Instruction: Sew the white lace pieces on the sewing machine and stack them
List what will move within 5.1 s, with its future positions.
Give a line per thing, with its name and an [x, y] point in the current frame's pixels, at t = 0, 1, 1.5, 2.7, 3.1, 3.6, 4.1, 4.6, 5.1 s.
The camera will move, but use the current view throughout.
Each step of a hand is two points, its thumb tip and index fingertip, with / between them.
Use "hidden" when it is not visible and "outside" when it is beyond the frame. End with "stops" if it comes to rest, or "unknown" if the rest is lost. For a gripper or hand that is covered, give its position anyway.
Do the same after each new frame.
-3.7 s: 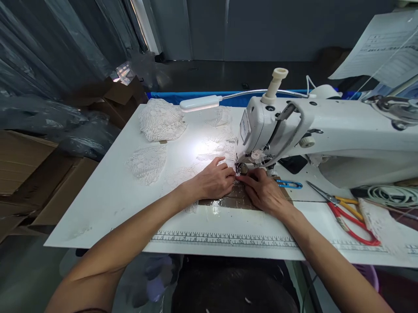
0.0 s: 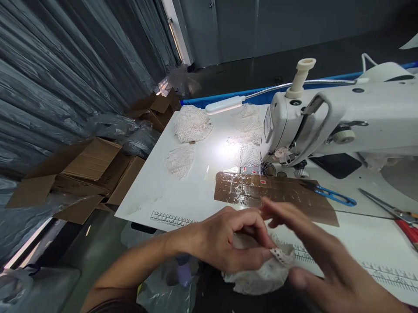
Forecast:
white lace piece: [258, 270] [245, 194] [244, 196] [241, 186] [247, 182] stops
left hand: [270, 260]/[266, 251] [258, 185]/[262, 182] [261, 184]/[259, 184] [259, 167]/[259, 165] [249, 195]/[251, 190] [255, 195]/[255, 195] [253, 190]/[254, 191] [257, 194]/[258, 193] [256, 192]/[257, 191]
right hand: [290, 268]/[278, 220] [282, 183]/[274, 179] [262, 191]/[258, 186] [261, 192]/[253, 187] [270, 190]/[262, 168] [276, 189]/[269, 165] [277, 205]/[261, 198] [274, 186]/[259, 176] [271, 187]/[260, 178]

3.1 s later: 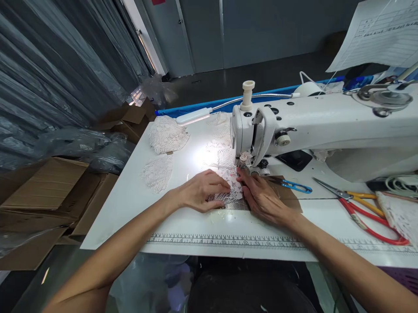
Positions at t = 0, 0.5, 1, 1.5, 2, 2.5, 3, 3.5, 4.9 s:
left hand: [227, 199]/[229, 194] [233, 198]/[234, 197] [231, 193]/[232, 194] [235, 196]/[235, 195] [234, 195]/[235, 193] [235, 196]/[236, 194] [236, 199]/[236, 196] [236, 197]/[233, 184] [233, 197]/[234, 187]
right hand: [245, 191]/[236, 171] [251, 189]/[242, 168] [253, 204]/[239, 199] [249, 186]/[236, 178] [246, 188]/[237, 181] [251, 184]/[241, 174] [251, 194]/[237, 188] [249, 198]/[237, 195] [249, 197]/[237, 195]

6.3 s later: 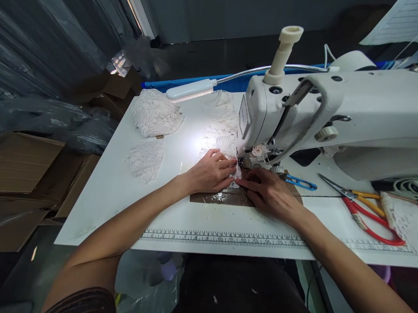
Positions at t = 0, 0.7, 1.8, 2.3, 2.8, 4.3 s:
white lace piece: [227, 167] [226, 164] [225, 157] [225, 152] [223, 148] [224, 147]
right hand: [250, 189]/[236, 182] [248, 191]/[236, 184] [248, 191]/[235, 184] [249, 189]/[235, 181] [248, 182]/[237, 173] [248, 187]/[236, 179]

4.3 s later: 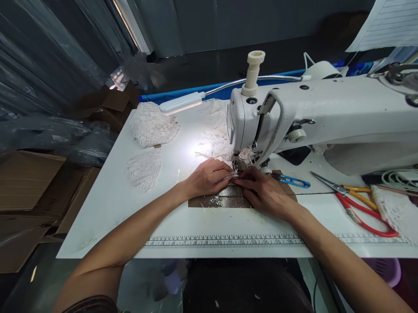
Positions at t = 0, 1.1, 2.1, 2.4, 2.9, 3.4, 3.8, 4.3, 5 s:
blue thread snips: [293, 181] [284, 179] [239, 171] [234, 169] [254, 171] [279, 173] [287, 171] stops
left hand: [231, 178]/[232, 179] [229, 181]/[234, 183] [228, 170]/[232, 158] [227, 171]/[232, 156] [228, 172]/[233, 159] [229, 182]/[228, 177] [231, 178]/[231, 178] stops
right hand: [244, 189]/[232, 182] [288, 187]/[281, 177] [238, 174]/[244, 173] [235, 173]/[243, 169] [234, 171]/[241, 171] [271, 174]/[271, 168] [246, 175]/[242, 174] [249, 181]/[236, 175] [249, 182]/[236, 175]

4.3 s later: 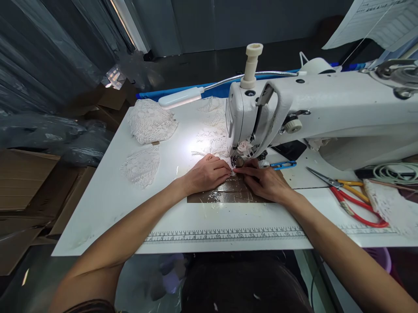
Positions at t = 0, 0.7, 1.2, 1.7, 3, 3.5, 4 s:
left hand: [230, 176]/[230, 176] [232, 176]/[231, 175] [230, 176]/[230, 177] [228, 179]/[229, 179] [228, 179]/[231, 164] [228, 148]/[230, 148] [228, 126]/[227, 119]
right hand: [247, 177]/[234, 171] [247, 177]/[234, 171] [245, 179]/[233, 174] [243, 180]/[232, 174] [253, 168]/[251, 169] [254, 173]/[254, 171] [256, 175]/[251, 170]

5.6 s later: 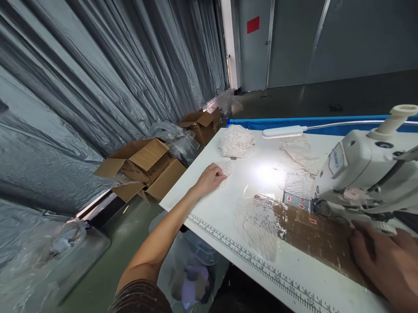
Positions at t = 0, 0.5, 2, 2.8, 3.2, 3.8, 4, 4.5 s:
white lace piece: [259, 226] [273, 224] [283, 224] [286, 213] [289, 215] [290, 216] [290, 218] [292, 220]
white lace piece: [223, 171] [232, 182] hidden [246, 191] stops
left hand: [226, 177]/[224, 179] [233, 180]/[232, 185] [289, 197]/[294, 192] [311, 229]/[320, 228] [307, 225]/[306, 230] [303, 228]/[310, 227] [309, 226]/[310, 229] [303, 229]/[310, 228]

